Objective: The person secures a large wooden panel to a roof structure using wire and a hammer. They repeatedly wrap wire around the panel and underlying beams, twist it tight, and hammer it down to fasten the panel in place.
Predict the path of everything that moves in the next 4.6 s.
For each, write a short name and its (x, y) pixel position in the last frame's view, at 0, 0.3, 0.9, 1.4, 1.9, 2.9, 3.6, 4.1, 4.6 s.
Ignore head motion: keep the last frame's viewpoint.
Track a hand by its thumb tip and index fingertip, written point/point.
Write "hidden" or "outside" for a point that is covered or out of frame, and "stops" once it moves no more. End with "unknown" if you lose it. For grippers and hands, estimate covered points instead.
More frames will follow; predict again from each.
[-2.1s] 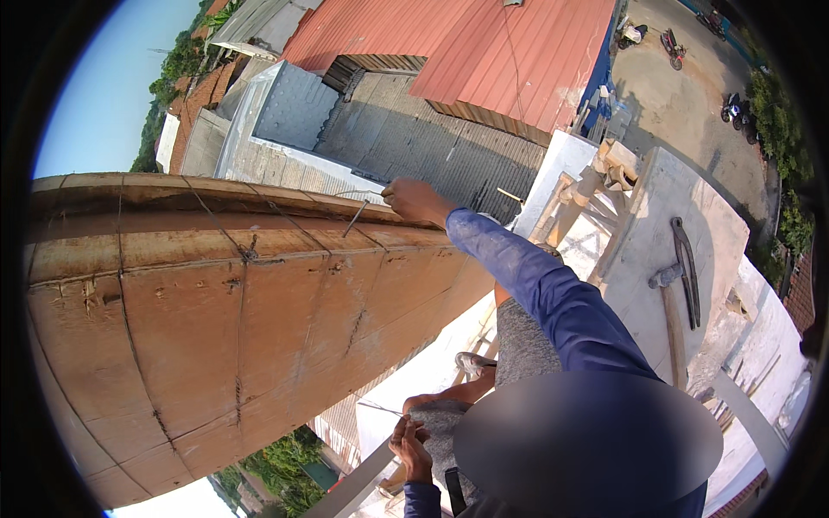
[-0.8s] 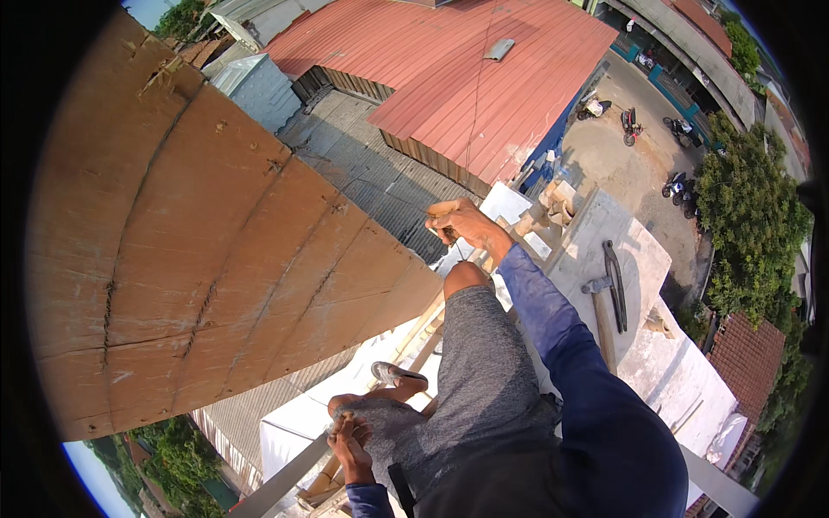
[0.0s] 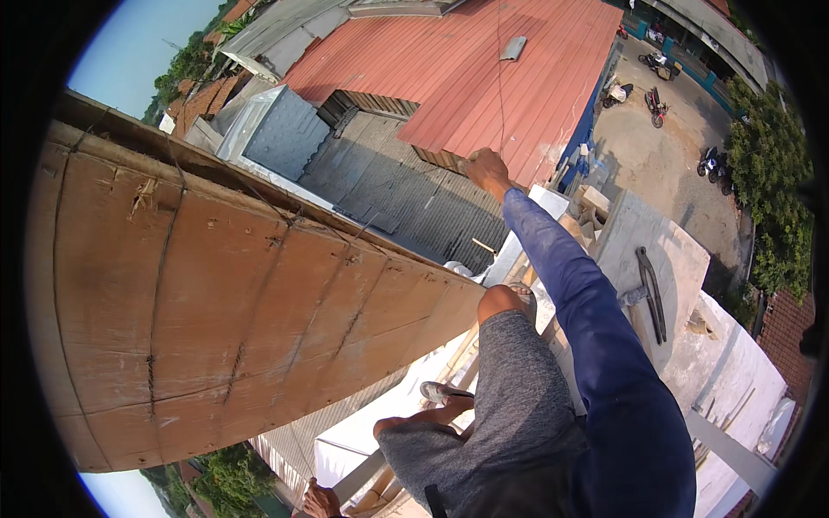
thin metal tie wire: (412, 171) (407, 170) (370, 187) (376, 207) (417, 268) (392, 185) (372, 176) (292, 418) (279, 436)
left hand: (319, 488)/(316, 482) (301, 495)/(299, 492) (307, 501)/(306, 499) outside (419, 345)/(423, 341) outside (352, 506)/(355, 505) (351, 514)/(353, 510) (301, 493)/(303, 491)
right hand: (459, 164)/(470, 166) (448, 156)/(459, 158) (406, 175)/(419, 174) (413, 213)/(419, 212) (429, 269)/(433, 279) (440, 166)/(446, 170) (425, 138)/(433, 139) (457, 165)/(459, 168) (438, 181)/(450, 192)

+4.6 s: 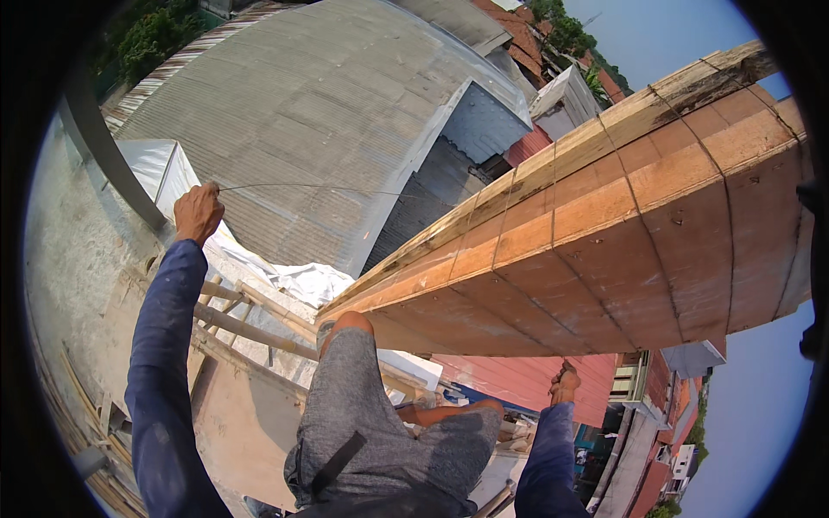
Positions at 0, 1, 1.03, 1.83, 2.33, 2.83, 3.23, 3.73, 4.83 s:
thin metal tie wire: (330, 188) (362, 227) (361, 232) (444, 311) (409, 375) (406, 266) (375, 328) (435, 380) (509, 356)
left hand: (211, 196)/(210, 197) (204, 286)/(207, 285) (206, 301)/(210, 299) (431, 486)/(427, 478) (433, 458)/(422, 447) (305, 431)/(295, 426) (353, 450)/(343, 440) (452, 413)/(446, 408) (511, 354)/(509, 355)
right hand: (568, 359)/(566, 369) (553, 357)/(548, 357) (552, 356)/(547, 356) (547, 352)/(540, 362) (536, 353)/(529, 357) (533, 349)/(527, 349) (535, 348)/(528, 348) (525, 354)/(517, 347) (511, 364)/(510, 362)

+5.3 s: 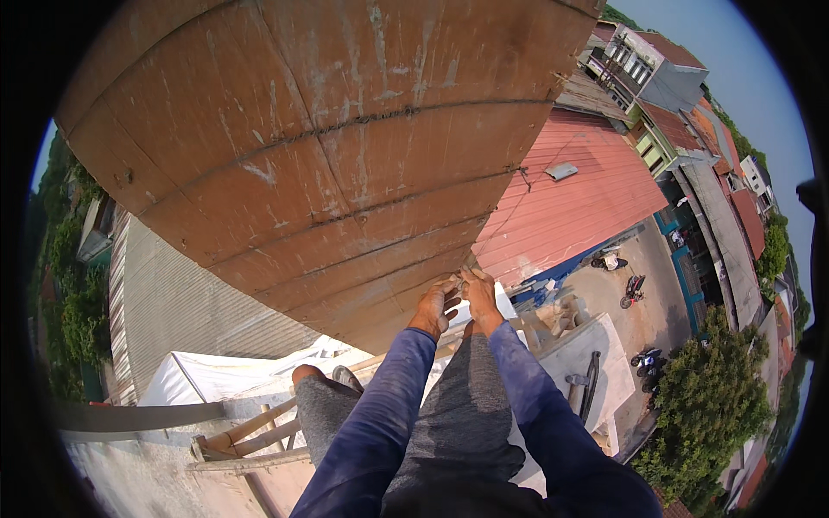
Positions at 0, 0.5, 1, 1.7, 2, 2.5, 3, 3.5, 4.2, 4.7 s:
thin metal tie wire: (456, 275) (335, 308) (297, 226) (295, 227) (292, 231) (316, 272) (321, 265) (346, 289) (399, 301) (413, 298)
left hand: (449, 282)/(453, 282) (271, 298)/(275, 292) (282, 228)/(287, 228) (285, 228)/(284, 235) (284, 227)/(285, 239) (301, 286)/(309, 288) (313, 301)/(309, 297) (320, 306)/(323, 304) (313, 313)/(311, 311) (355, 340)/(360, 338)
right hand: (465, 268)/(459, 278) (475, 258)/(474, 256) (476, 259)/(475, 250) (474, 264)/(478, 272) (474, 264)/(482, 273) (477, 260)/(480, 253) (479, 258)/(481, 243) (480, 259)/(482, 248) (477, 272)/(483, 276) (456, 280)/(460, 279)

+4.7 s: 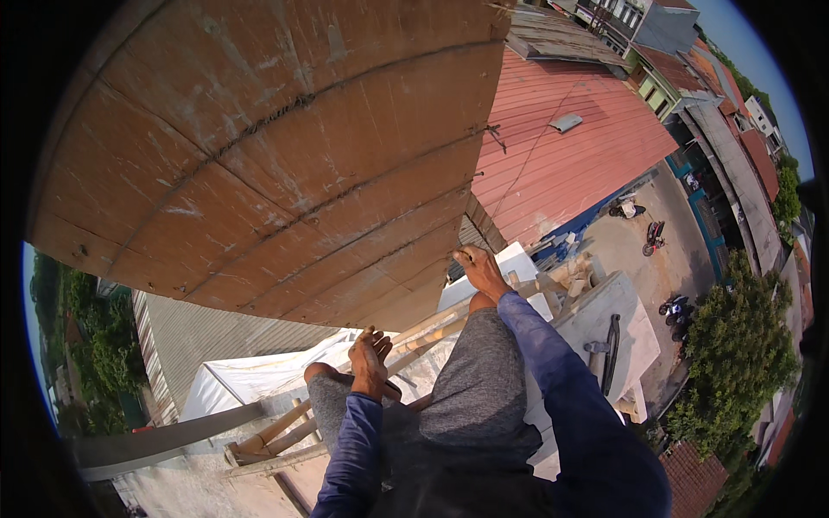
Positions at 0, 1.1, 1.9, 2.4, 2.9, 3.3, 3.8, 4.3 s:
thin metal tie wire: (414, 278) (443, 245) (400, 217) (403, 222) (439, 235) (438, 243) (443, 242) (446, 241)
left hand: (362, 328)/(368, 325) (422, 247)/(430, 247) (414, 254)/(428, 256) (415, 249)/(428, 250) (427, 250)/(435, 253) (426, 251)/(438, 249) (437, 246)/(447, 240) (436, 248)/(446, 242)
right hand: (456, 254)/(461, 251) (442, 256)/(446, 249) (394, 165)/(392, 159) (394, 172)/(396, 175) (447, 233)/(444, 231) (448, 257)/(444, 250) (452, 260)/(446, 251) (452, 247)/(449, 245)

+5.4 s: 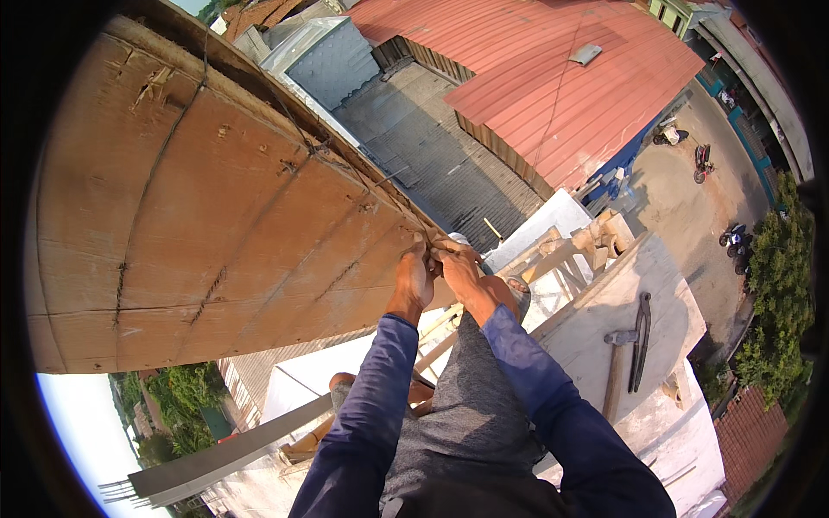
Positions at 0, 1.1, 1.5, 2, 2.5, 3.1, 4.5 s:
thin metal tie wire: (427, 243) (369, 311) (365, 309) (346, 327) (339, 331) (343, 329) (390, 271)
left hand: (419, 234)/(436, 237) (338, 343)/(342, 345) (350, 356)/(354, 359) (358, 356)/(362, 357) (366, 353)/(370, 352) (368, 356)/(371, 356) (423, 265)/(425, 257)
right hand: (437, 251)/(429, 248) (363, 307)/(368, 301) (365, 310)/(370, 302) (342, 380)/(349, 372) (338, 403)/(347, 395) (359, 404)/(362, 395) (405, 303)/(402, 294)

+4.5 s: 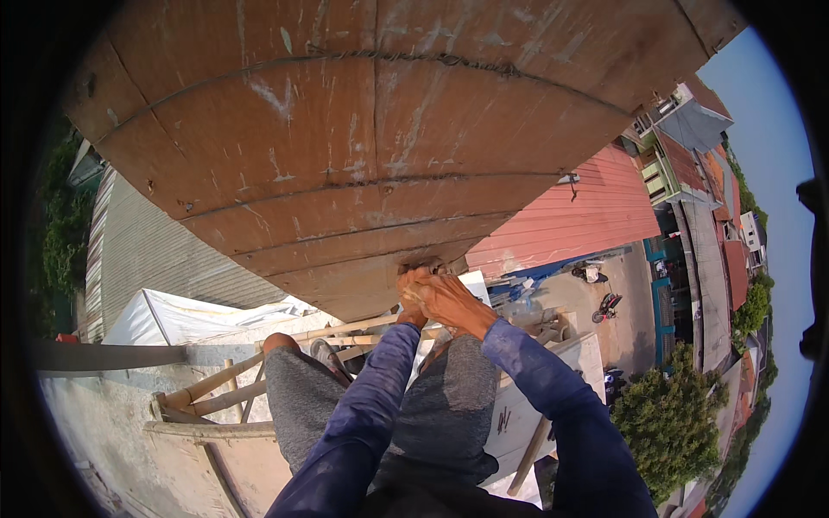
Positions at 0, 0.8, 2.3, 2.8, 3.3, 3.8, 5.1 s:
thin metal tie wire: (408, 267) (434, 270) (440, 267) (455, 261) (429, 264) (434, 259) (371, 277)
left hand: (437, 278)/(436, 272) (434, 268)/(427, 263) (442, 271)/(445, 272) (466, 257)/(469, 268) (428, 263)/(428, 273) (422, 255)/(423, 264) (296, 294)/(279, 270)
right hand: (420, 302)/(418, 293) (454, 278)/(465, 281) (463, 271)/(464, 263) (456, 272)/(463, 261) (452, 269)/(455, 264) (450, 257)/(452, 261) (558, 411)/(569, 402)

